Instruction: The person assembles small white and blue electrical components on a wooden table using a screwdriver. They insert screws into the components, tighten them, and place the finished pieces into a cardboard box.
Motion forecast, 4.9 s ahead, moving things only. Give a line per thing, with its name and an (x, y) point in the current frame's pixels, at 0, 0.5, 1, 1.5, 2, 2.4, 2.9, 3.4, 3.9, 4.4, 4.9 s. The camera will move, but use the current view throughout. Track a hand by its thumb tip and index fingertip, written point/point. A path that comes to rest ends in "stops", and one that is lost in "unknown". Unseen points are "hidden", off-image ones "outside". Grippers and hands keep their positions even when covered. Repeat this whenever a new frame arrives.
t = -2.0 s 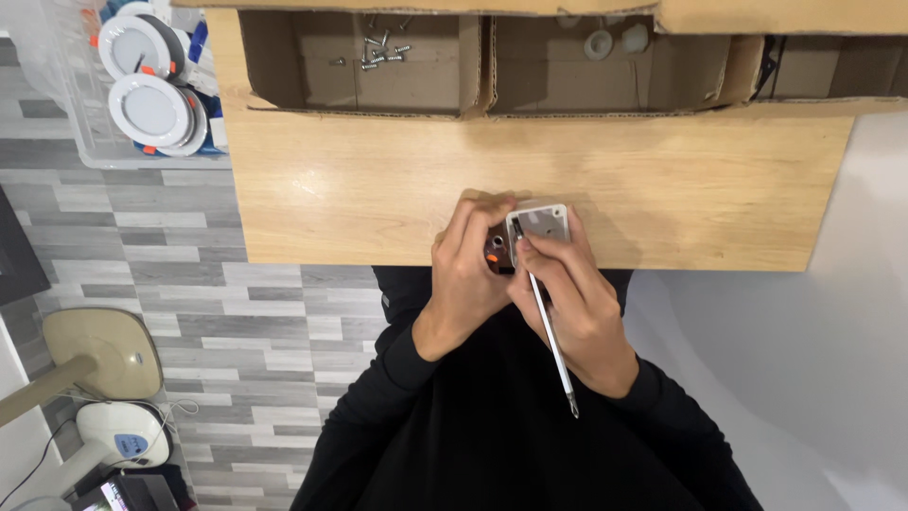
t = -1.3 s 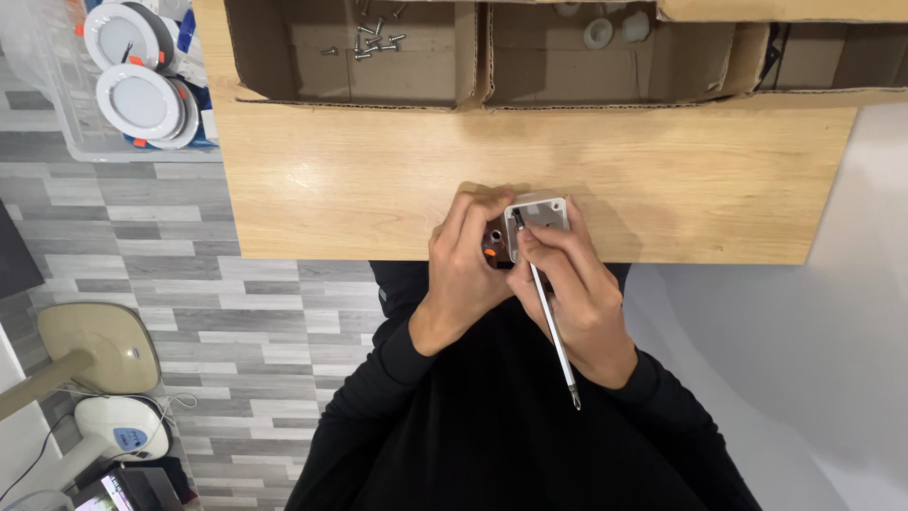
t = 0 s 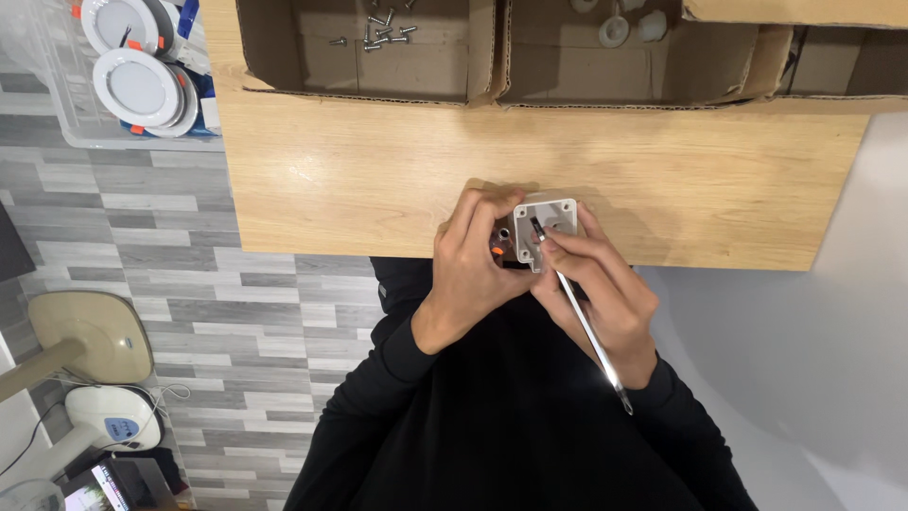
metal screwdriver shaft: (582, 317) (576, 311) (577, 308) (574, 309) (572, 308) (571, 310) (596, 318) (649, 303) (689, 321) (696, 318) (671, 335)
left hand: (552, 230)/(526, 198) (547, 232)/(526, 192) (546, 229)/(527, 193) (549, 228)/(529, 194) (551, 227)/(531, 192) (549, 228)/(531, 190) (571, 242)/(531, 194) (572, 248)/(526, 195) (575, 248)/(526, 192) (581, 256)/(523, 202) (571, 252)/(538, 200)
right hand: (543, 250)/(539, 253) (540, 253)/(533, 252) (538, 250)/(533, 249) (538, 246)/(535, 247) (536, 248)/(534, 252) (535, 249)/(532, 250) (551, 263)/(548, 262) (588, 259)/(584, 252) (578, 255)/(589, 251) (594, 262)/(599, 257) (590, 276)/(599, 281)

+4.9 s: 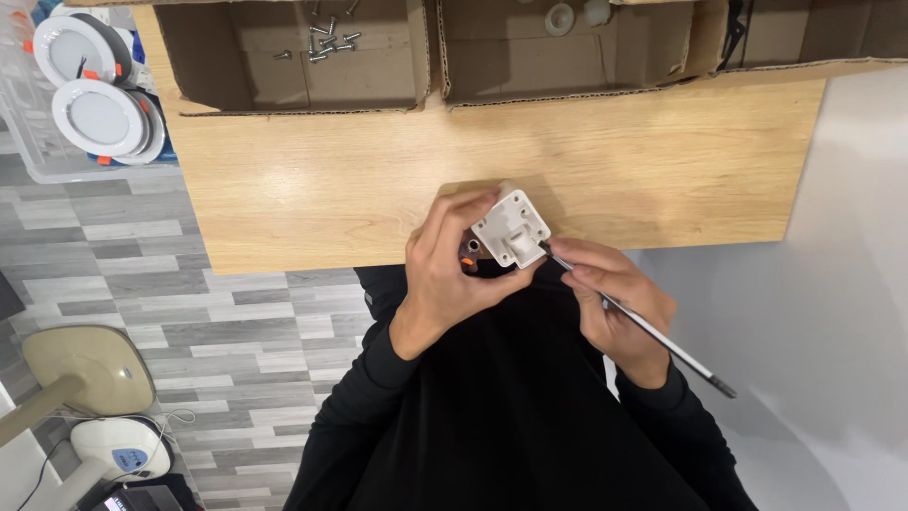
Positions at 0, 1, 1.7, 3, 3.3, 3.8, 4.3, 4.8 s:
metal screwdriver shaft: (638, 321) (614, 314) (634, 316) (616, 309) (636, 309) (638, 310) (644, 308) (648, 304)
right hand: (555, 268)/(563, 273) (543, 253)/(548, 255) (557, 256)/(564, 258) (535, 229)/(544, 243) (550, 229)/(557, 240) (553, 245)/(562, 253) stops

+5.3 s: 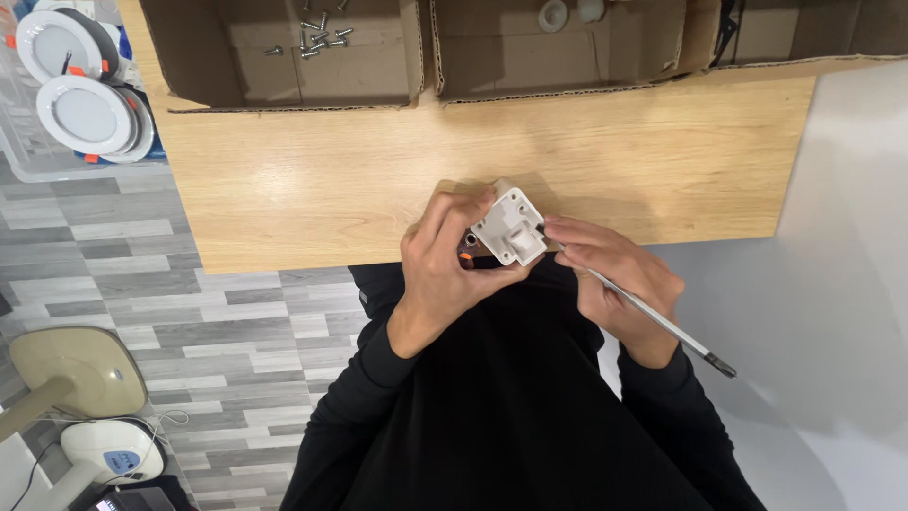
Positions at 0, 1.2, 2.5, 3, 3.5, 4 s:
white square plastic housing: (509, 226) (508, 208) outside outside stops
metal screwdriver shaft: (636, 301) (738, 270) (729, 181) (729, 182) (724, 189) (691, 212)
orange screwdriver handle: (467, 250) (467, 243) outside outside (510, 215) (527, 209)
left hand: (522, 239)/(491, 202) (531, 263)/(498, 208) outside outside (573, 255)/(591, 225) (573, 241)/(581, 222)
right hand: (548, 242)/(558, 249) (632, 234)/(634, 225) (677, 183)/(664, 179) (673, 181)/(661, 174) (704, 174)/(656, 163) (644, 212)/(646, 199)

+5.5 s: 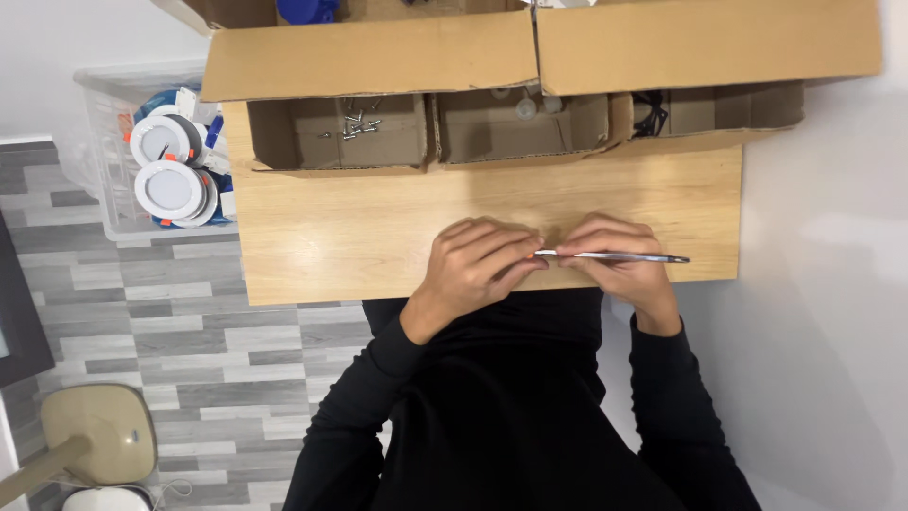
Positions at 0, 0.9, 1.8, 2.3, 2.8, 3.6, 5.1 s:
metal screwdriver shaft: (613, 255) (536, 233) (533, 217) stops
orange screwdriver handle: (511, 257) (436, 224) stops
white socket with blue cap: hidden hidden (218, 137) (148, 187) (379, 291) (519, 273) (521, 272)
left hand: (547, 257)/(544, 243) (174, 199)/(159, 181) (238, 139)/(195, 139) (159, 190)/(117, 183) (395, 328)/(369, 282) (513, 281)/(520, 262) (524, 282)/(531, 270)
right hand: (555, 259)/(559, 255) (570, 231)/(579, 238) (564, 220)/(569, 219) (557, 228)/(556, 232) (509, 293)/(516, 260) (508, 286)/(515, 238) (507, 288)/(515, 243)

